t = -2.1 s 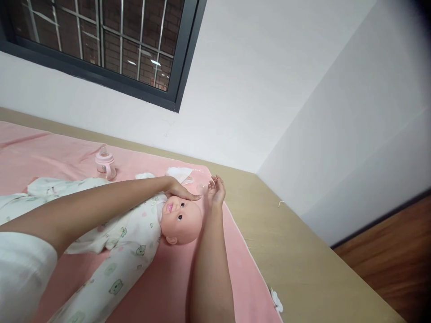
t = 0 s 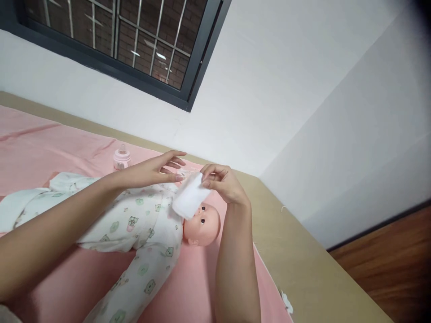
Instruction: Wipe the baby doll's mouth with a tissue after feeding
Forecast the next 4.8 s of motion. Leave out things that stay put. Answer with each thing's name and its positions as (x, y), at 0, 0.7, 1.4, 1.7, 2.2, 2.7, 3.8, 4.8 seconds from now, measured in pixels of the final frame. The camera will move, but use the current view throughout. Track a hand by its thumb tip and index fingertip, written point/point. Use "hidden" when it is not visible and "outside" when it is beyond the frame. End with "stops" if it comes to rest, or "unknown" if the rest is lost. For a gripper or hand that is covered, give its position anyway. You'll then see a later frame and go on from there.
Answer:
white tissue: (191, 196) (176, 208) (173, 212) (182, 219) (181, 219) (180, 217) (186, 208) (188, 209)
left hand: (183, 178)/(186, 156) (174, 206)/(170, 205) (187, 211)/(177, 207) (191, 213)/(183, 211) (185, 210)/(180, 213) (185, 204)/(179, 206) (185, 197)/(187, 203) (186, 203)/(190, 211)
right hand: (201, 184)/(206, 181) (193, 194)/(194, 193) (203, 181)/(201, 180) (200, 187)/(199, 185) stops

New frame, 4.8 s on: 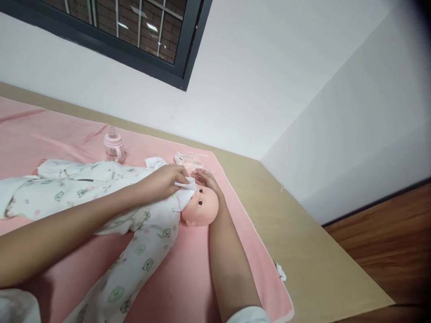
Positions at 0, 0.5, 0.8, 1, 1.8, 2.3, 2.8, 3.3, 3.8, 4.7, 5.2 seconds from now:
white tissue: (185, 192) (184, 188) (177, 200) (177, 205) (179, 204) (178, 205) (179, 200) (181, 195) (183, 193) (183, 186) (175, 161)
left hand: (183, 185)/(187, 194) (183, 181)/(186, 184) (173, 190)/(176, 198) (179, 198)/(180, 199) (185, 195)/(174, 198) (183, 190)/(179, 197) (183, 185)/(182, 189) (182, 182)/(186, 189) (180, 183)/(189, 190) (182, 176)/(187, 180) (172, 158)/(181, 151)
right hand: (198, 170)/(198, 170) (197, 171)/(198, 170) (198, 170)/(198, 170) (197, 171)/(198, 169) (196, 171)/(198, 170) (196, 171)/(198, 170) (196, 172)/(197, 170) (196, 172)/(197, 170) (196, 172)/(197, 170) (199, 170)/(198, 168) (191, 150)/(183, 146)

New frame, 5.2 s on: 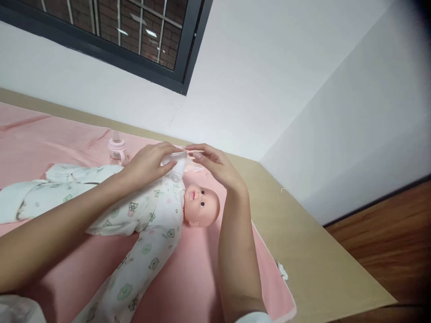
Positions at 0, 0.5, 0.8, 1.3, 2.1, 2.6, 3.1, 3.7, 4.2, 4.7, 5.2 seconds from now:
white tissue: (177, 163) (175, 159) (177, 162) (200, 161) (189, 160) (189, 162) (189, 162) (189, 162) (189, 162) (189, 162) hidden
baby bottle with pink handles: (118, 150) (118, 150) (118, 150) (118, 150) (118, 150) (116, 147) (118, 150) (128, 140) (166, 149) (168, 158) (170, 152)
clear bottle cap: hidden hidden hidden hidden hidden (210, 177) (211, 177) (220, 167) (208, 134) (183, 138) (180, 130)
left hand: (175, 161)/(183, 154) (175, 163)/(176, 151) (172, 170)/(174, 148) (138, 133)/(135, 121) (116, 145)/(106, 129) (117, 152)/(116, 134) (120, 155)/(118, 147) (132, 146)/(129, 129) (166, 160)/(167, 130) (170, 166)/(174, 133) (173, 160)/(173, 129)
right hand: (194, 153)/(186, 150) (187, 153)/(181, 159) (194, 159)/(183, 156) (211, 160)/(205, 153) (200, 164)/(198, 157) (213, 172)/(214, 165) (208, 178)/(218, 170) (216, 166)/(225, 164) (207, 140)/(218, 120) (188, 149)/(191, 119) (170, 167)/(198, 122)

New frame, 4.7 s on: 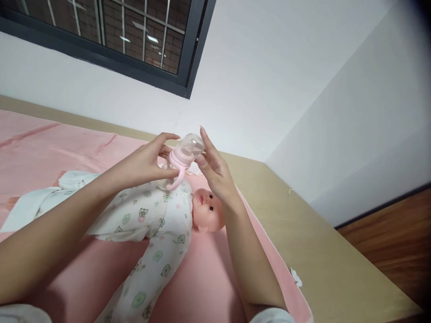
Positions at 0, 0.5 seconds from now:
clear bottle cap: (193, 145) (188, 137)
right hand: (198, 156)/(198, 125) (180, 175)/(206, 128)

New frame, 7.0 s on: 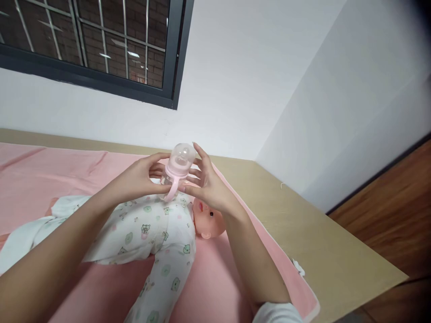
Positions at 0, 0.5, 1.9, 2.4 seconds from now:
baby bottle with pink handles: (175, 174) (172, 175) (110, 172) (108, 173)
clear bottle cap: (182, 155) (198, 160) (220, 187) (220, 186)
left hand: (175, 188)/(180, 159) (170, 186)/(178, 165) (114, 177)/(116, 170) (108, 180)/(109, 163)
right hand: (177, 188)/(195, 139) (191, 168)/(205, 137) (221, 180)/(226, 178) (228, 178)/(228, 177)

